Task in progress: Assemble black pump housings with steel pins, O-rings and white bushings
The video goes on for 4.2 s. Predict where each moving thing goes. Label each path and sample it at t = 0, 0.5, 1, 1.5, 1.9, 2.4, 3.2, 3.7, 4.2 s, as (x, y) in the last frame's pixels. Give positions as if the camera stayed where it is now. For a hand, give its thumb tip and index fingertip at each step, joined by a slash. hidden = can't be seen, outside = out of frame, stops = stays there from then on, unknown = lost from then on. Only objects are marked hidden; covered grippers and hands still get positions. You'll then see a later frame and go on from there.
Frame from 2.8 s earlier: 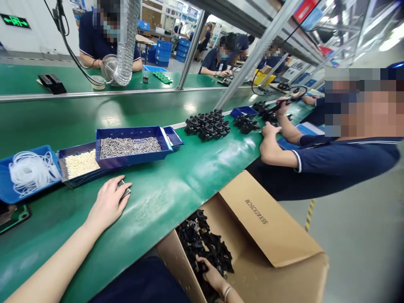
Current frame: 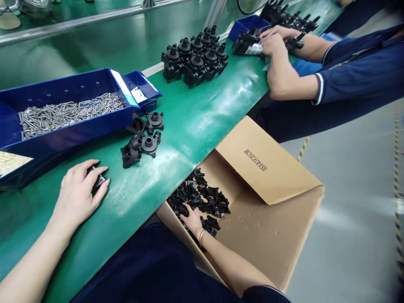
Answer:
second handful of black pump housings: hidden (205, 225) (246, 185) (178, 119) (171, 124) (161, 133) (161, 138) stops
left hand: (108, 184)/(106, 168) (109, 182)/(108, 166) (108, 181)/(108, 167) (108, 186)/(111, 174) (107, 187)/(111, 176) (106, 187)/(112, 176) (106, 187)/(112, 175) (106, 188)/(104, 169) (104, 190)/(102, 171)
right hand: (182, 216)/(184, 205) (197, 208)/(197, 207) (256, 182)/(250, 175) (192, 118)/(192, 106) (183, 129)/(184, 114) (177, 135)/(187, 115) unknown

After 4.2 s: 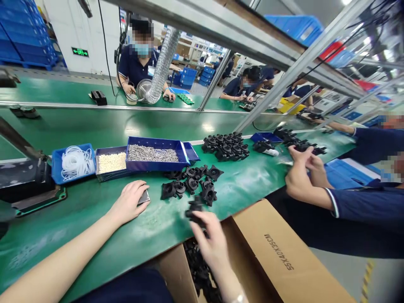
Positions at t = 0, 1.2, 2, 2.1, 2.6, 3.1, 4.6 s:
black pump housing: (196, 210) (166, 196) (166, 196) (166, 196) (166, 196) (166, 196) (161, 204)
thin white pin: hidden hidden (151, 218) (139, 219) (137, 221) (140, 217) (168, 209)
small white bushing: hidden hidden (129, 216) (130, 219) (132, 219) (136, 215) (167, 208)
left hand: (148, 202)/(150, 188) (122, 159)/(119, 161) (131, 210)/(132, 216) (131, 214)/(135, 217) (134, 212)/(131, 222) (137, 212)/(139, 215) (153, 212)/(157, 210)
right hand: (198, 227)/(196, 216) (177, 152)/(180, 154) (155, 215)/(155, 216) (145, 220)/(143, 219) (143, 224)/(141, 224) (146, 224)/(142, 220) (170, 213)/(168, 214)

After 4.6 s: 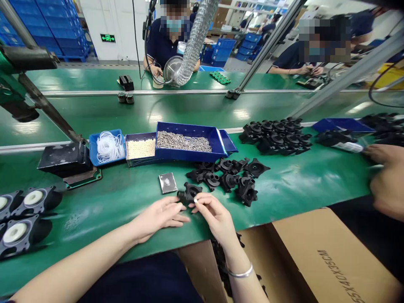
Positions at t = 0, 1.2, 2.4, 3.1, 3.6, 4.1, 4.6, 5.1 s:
black pump housing: (189, 194) (157, 207) (150, 196) (136, 183) (150, 186) (124, 181) hidden hidden
small square metal plate: (167, 183) (167, 183) (167, 183) (151, 196) (159, 194) (150, 195) (151, 191) (151, 191)
thin white pin: (196, 200) (163, 212) (158, 201) (146, 193) (140, 192) (134, 190) (121, 191) (109, 191)
small white bushing: (195, 199) (162, 211) (154, 199) hidden hidden hidden hidden hidden
left hand: (182, 202)/(184, 200) (158, 216)/(165, 197) (156, 203)/(153, 185) (143, 187)/(141, 171) (151, 203)/(164, 187) (131, 183)/(134, 171) (122, 180)/(117, 164) (149, 150)/(139, 150)
right hand: (199, 204)/(196, 206) (169, 217)/(166, 221) (175, 193)/(175, 180) (164, 198)/(162, 188) (167, 195)/(164, 188) (168, 198)/(164, 193) (236, 138)/(233, 137) unknown

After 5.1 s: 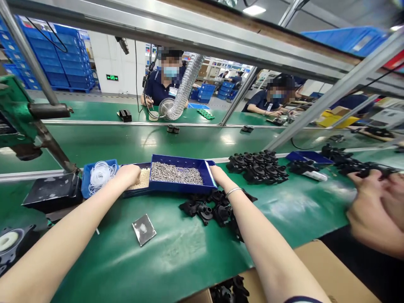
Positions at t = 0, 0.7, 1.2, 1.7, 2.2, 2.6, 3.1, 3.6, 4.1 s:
black pump housing: (191, 207) (191, 207) (191, 207) (191, 207) (191, 207) (191, 207) (191, 207) (171, 233) (152, 236)
thin white pin: hidden (202, 209) (172, 245) (170, 240) (169, 242) (170, 244) (205, 219) (172, 272) (171, 251)
small white bushing: hidden (160, 230) (165, 241) (165, 237) (165, 238) (167, 239) (207, 215) (172, 271) (169, 247)
left hand: (145, 180)/(135, 179) (165, 227)/(159, 232) (167, 236)/(164, 237) (167, 235)/(166, 239) (166, 235)/(165, 239) (167, 238)/(166, 240) (181, 249)/(176, 227) (157, 221)/(175, 224) (145, 220)/(155, 212)

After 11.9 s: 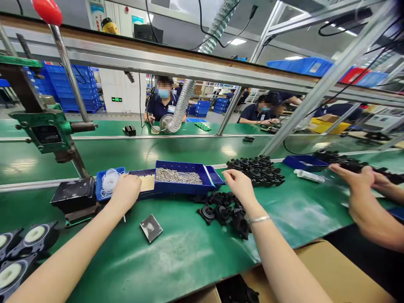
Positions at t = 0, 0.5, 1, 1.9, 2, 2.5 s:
left hand: (140, 185)/(139, 188) (153, 184)/(142, 184) (152, 196)/(149, 200) (135, 212)/(137, 219) (136, 213)/(137, 220) (139, 215)/(138, 224)

